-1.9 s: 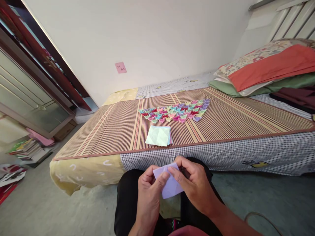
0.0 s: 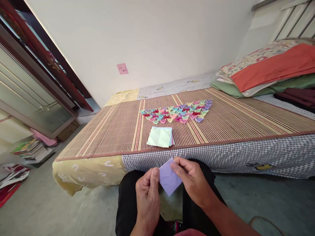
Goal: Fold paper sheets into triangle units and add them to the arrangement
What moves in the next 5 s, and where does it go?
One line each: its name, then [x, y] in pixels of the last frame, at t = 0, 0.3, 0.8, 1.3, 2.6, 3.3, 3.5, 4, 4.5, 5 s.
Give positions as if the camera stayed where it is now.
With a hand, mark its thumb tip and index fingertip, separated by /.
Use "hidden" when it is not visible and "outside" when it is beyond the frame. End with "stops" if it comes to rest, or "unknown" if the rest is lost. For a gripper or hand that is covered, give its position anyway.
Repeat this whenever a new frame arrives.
lavender paper sheet: [170, 177] [172, 181] [169, 175] [168, 175] [172, 183] [173, 186] [174, 186] [175, 189] [175, 191] [176, 193]
left hand: [157, 167]/[159, 188] [165, 174]/[167, 167] [165, 166]/[172, 168] [167, 181]/[168, 168] [173, 175]/[170, 186] [174, 176]/[171, 188] [175, 178]/[172, 189] [178, 180]/[173, 193] [177, 180]/[172, 195] [180, 184]/[175, 197]
right hand: [171, 162]/[177, 175] [170, 163]/[176, 177] [175, 161]/[169, 164] [176, 171]/[170, 169] [177, 170]/[179, 179] [178, 172]/[178, 174] [177, 173]/[176, 175] [177, 176]/[180, 180] [177, 178]/[180, 183] [177, 178]/[181, 184]

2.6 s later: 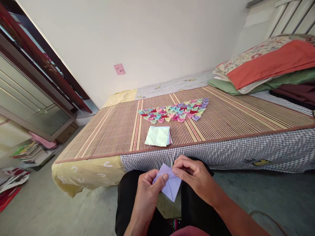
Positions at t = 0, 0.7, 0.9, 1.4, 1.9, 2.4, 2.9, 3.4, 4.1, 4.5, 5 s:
lavender paper sheet: [169, 182] [169, 185] [170, 185] [171, 187] [171, 189] [172, 191] [171, 192] [171, 191] [169, 190] [168, 191] [170, 187]
left hand: [169, 174]/[167, 184] [170, 175]/[168, 186] [171, 176]/[169, 187] [174, 178]/[169, 191] [173, 179]/[168, 193] [176, 182]/[171, 195] [178, 187]/[172, 195] [176, 185]/[171, 195] [171, 183]/[164, 192] [168, 182]/[161, 189] [172, 181]/[164, 179]
right hand: [173, 168]/[175, 177] [174, 170]/[174, 173] [173, 171]/[172, 173] [173, 174]/[176, 179] [173, 176]/[176, 182] [173, 176]/[177, 182] [172, 177]/[173, 177] [172, 176]/[178, 187] [172, 176]/[177, 186] [171, 175]/[177, 185] [172, 173]/[179, 181]

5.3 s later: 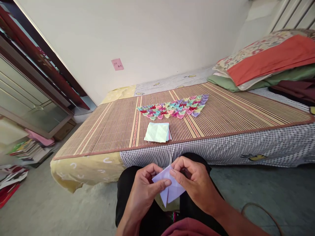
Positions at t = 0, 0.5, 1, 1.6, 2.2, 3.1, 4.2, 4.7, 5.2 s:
left hand: [173, 183]/[163, 181] [175, 181]/[163, 187] [167, 171]/[161, 180] [167, 169]/[164, 178] [167, 170]/[163, 177] [175, 175]/[169, 185] [175, 177]/[174, 180] [172, 173]/[173, 174] [177, 176]/[173, 185]
right hand: [171, 169]/[176, 178] [170, 171]/[175, 180] [166, 173]/[170, 174] [168, 169]/[173, 169] [170, 172]/[177, 182] [173, 163]/[176, 175] [169, 174]/[175, 180] [176, 163]/[179, 174] [166, 168]/[171, 176]

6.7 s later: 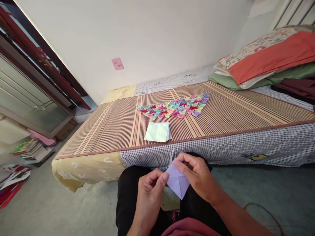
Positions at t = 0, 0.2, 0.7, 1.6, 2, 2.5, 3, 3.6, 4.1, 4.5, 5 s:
lavender paper sheet: [178, 179] [178, 182] [164, 165] [167, 169] [166, 168] [167, 168] [166, 164] [166, 167] [164, 165] [165, 167] [166, 170]
left hand: [167, 172]/[166, 188] [178, 180]/[172, 182] [163, 162]/[162, 159] [166, 168]/[164, 170] [166, 168]/[163, 168] [167, 173]/[168, 172] [163, 169]/[163, 170] [166, 169]/[168, 172] [165, 168]/[165, 172] [166, 171]/[166, 174] [166, 170]/[163, 175]
right hand: [174, 160]/[178, 172] [169, 168]/[173, 177] [166, 175]/[175, 175] [171, 168]/[174, 177] [172, 166]/[169, 169] [171, 172]/[169, 175] [172, 168]/[169, 173] [168, 168]/[168, 171] [169, 165]/[173, 176] [171, 166]/[174, 178] [171, 168]/[176, 181]

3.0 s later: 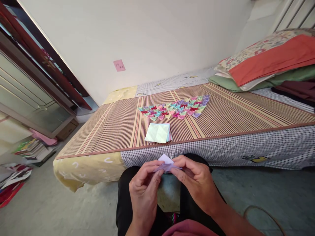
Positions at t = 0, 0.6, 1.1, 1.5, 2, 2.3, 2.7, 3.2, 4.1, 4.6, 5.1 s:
lavender paper sheet: [166, 165] [166, 167] [165, 165] [165, 167] [166, 170] [166, 171] [166, 171] [168, 174] [164, 169] [166, 171] [169, 175]
left hand: [163, 169]/[163, 170] [167, 169]/[169, 172] [165, 169]/[166, 173] [166, 171]/[166, 174] [166, 170]/[163, 176] [167, 170]/[161, 177] [168, 171]/[162, 178] [173, 173]/[168, 171] [165, 167]/[166, 175] [167, 169]/[167, 176] [171, 171]/[167, 181]
right hand: [172, 168]/[169, 173] [168, 169]/[168, 172] [170, 165]/[173, 177] [171, 166]/[175, 178] [172, 169]/[176, 181] [171, 169]/[177, 181] [171, 168]/[178, 180] [173, 168]/[181, 180] [163, 174]/[170, 177] [168, 171]/[175, 183] [178, 165]/[176, 165]

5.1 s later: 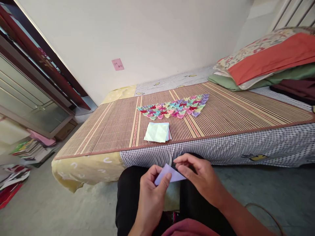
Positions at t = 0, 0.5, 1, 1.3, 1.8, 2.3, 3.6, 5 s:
lavender paper sheet: [168, 175] [168, 174] [174, 170] [165, 176] [170, 173] [163, 131] [153, 113] [148, 110]
left hand: [170, 170]/[166, 181] [173, 174]/[170, 185] [152, 169]/[158, 173] [175, 178]/[173, 186] [174, 172]/[172, 182] [165, 130]/[169, 138] [150, 109]/[150, 115] [145, 108]/[146, 112]
right hand: [177, 165]/[175, 165] [174, 165]/[174, 172] [177, 160]/[178, 168] [170, 166]/[172, 177] [180, 147]/[178, 157] [162, 122]/[166, 133] [155, 106]/[158, 113] [150, 115]/[153, 120]

